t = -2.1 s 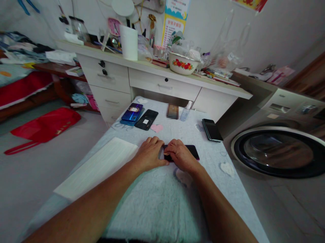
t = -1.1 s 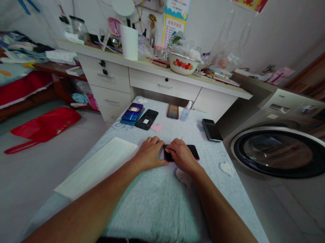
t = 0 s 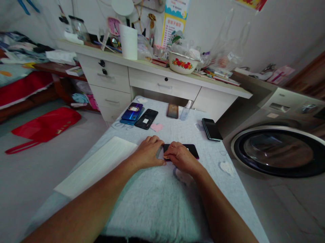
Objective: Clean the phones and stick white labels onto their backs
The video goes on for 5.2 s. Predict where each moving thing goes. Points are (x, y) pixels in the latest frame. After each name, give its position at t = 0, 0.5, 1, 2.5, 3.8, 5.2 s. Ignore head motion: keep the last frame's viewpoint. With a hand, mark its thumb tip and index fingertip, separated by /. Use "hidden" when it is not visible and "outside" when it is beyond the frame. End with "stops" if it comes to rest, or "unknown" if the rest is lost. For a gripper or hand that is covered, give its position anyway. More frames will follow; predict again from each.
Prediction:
small yellowish cleaning wipe: (167, 159) (171, 160) (170, 154) (171, 154) (167, 151) (166, 148)
right hand: (168, 155)/(164, 159) (174, 158)/(169, 163) (172, 152)/(169, 155) (173, 153)/(171, 155) (168, 150)/(164, 152) (167, 147)/(163, 148)

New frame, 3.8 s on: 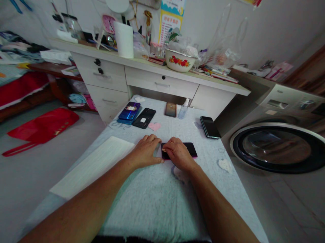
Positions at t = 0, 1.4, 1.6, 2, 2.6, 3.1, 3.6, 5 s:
small yellowish cleaning wipe: (165, 150) (163, 147) (164, 148) (164, 152) (164, 149) (163, 147) (163, 144) (170, 144)
right hand: (166, 149)/(162, 150) (164, 146)/(161, 147) (164, 148)/(161, 148) (164, 151)/(161, 152) (163, 149)/(160, 150) (163, 146)/(160, 145) (164, 144)/(162, 145) (171, 143)/(169, 144)

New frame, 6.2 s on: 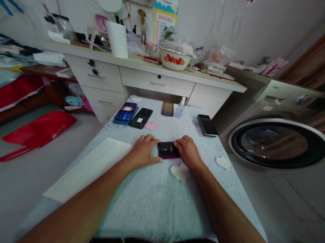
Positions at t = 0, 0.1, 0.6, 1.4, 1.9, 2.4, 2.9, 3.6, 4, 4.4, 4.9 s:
small yellowish cleaning wipe: (176, 144) (175, 144) (175, 144) (187, 142) (189, 143) (189, 143) (182, 142) (173, 144) (175, 143) (181, 141) (184, 142)
right hand: (176, 143)/(174, 145) (175, 143)/(173, 145) (175, 142)/(173, 144) (187, 140)/(185, 142) (189, 141)/(187, 142) (189, 141)/(187, 143) (182, 141)/(180, 143) (174, 142)/(171, 144) (176, 141)/(174, 144) (181, 140)/(180, 142) (185, 140)/(183, 142)

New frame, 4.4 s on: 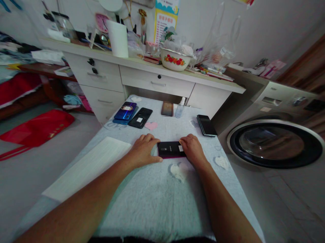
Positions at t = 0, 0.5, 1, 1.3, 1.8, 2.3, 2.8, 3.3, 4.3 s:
small yellowish cleaning wipe: (181, 141) (183, 142) (185, 142) (186, 142) (188, 142) (190, 144) (191, 148) (192, 153) (184, 150)
right hand: (181, 140)/(179, 142) (184, 140)/(182, 142) (186, 140)/(184, 142) (187, 140)/(185, 142) (189, 141)/(187, 142) (190, 143)/(190, 145) (191, 146)/(191, 148) (193, 151)/(193, 154) (185, 149)/(184, 152)

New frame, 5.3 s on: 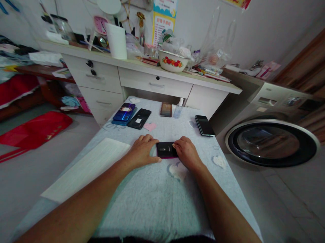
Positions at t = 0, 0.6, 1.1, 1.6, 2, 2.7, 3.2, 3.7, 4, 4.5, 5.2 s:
small yellowish cleaning wipe: (175, 146) (174, 145) (182, 143) (173, 144) (166, 147) (167, 147) (178, 144) (184, 143) (183, 144) (173, 147) (166, 151)
right hand: (175, 144)/(173, 147) (175, 144)/(173, 145) (183, 141)/(181, 142) (173, 143)/(172, 144) (167, 147)/(165, 147) (168, 146)/(166, 148) (179, 142)/(177, 143) (184, 142)/(183, 143) (184, 143)/(183, 145) (174, 146)/(172, 147) (167, 151)/(164, 153)

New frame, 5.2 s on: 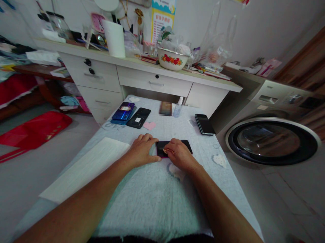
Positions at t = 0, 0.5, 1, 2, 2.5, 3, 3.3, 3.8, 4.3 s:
small yellowish cleaning wipe: (166, 151) (170, 146) (166, 146) (157, 146) (158, 147) (158, 143) (161, 140) (156, 142) (161, 141)
right hand: (167, 150)/(164, 152) (171, 146)/(168, 148) (167, 145)/(165, 147) (157, 146)/(155, 147) (158, 146)/(156, 148) (157, 142)/(155, 143) (160, 140)/(159, 141) (157, 142)/(154, 144) (160, 140)/(160, 141)

